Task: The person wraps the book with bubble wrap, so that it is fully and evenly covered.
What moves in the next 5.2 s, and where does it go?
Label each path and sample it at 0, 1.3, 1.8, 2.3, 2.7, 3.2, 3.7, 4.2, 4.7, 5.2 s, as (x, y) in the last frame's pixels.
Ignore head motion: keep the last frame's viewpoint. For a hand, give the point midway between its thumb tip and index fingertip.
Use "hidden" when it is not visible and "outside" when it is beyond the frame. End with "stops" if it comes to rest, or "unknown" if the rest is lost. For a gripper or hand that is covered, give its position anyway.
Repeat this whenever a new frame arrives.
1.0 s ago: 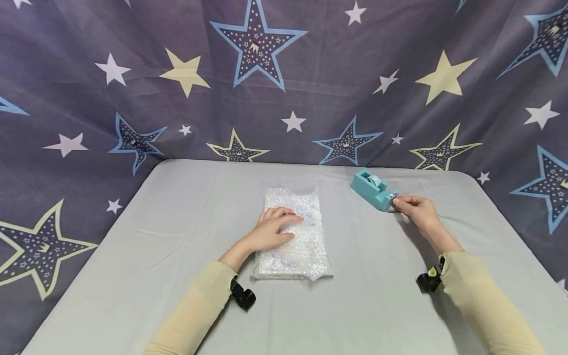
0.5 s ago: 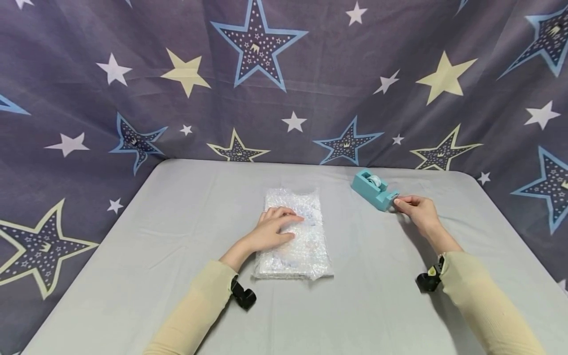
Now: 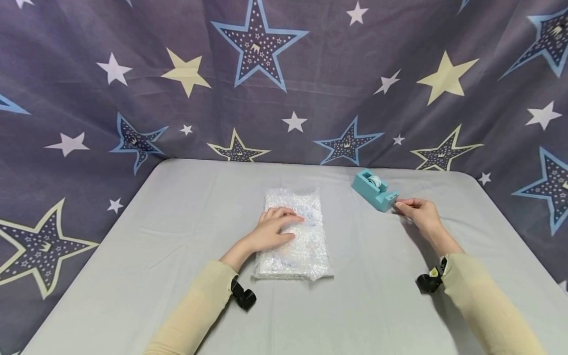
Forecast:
strip of clear tape: (394, 202) (359, 219) (342, 221) (327, 219) (315, 219) (309, 219) stops
right hand: (391, 202) (357, 220) (340, 221) (325, 222) (313, 221) (306, 220) (306, 221) (308, 223) (310, 223) (313, 222)

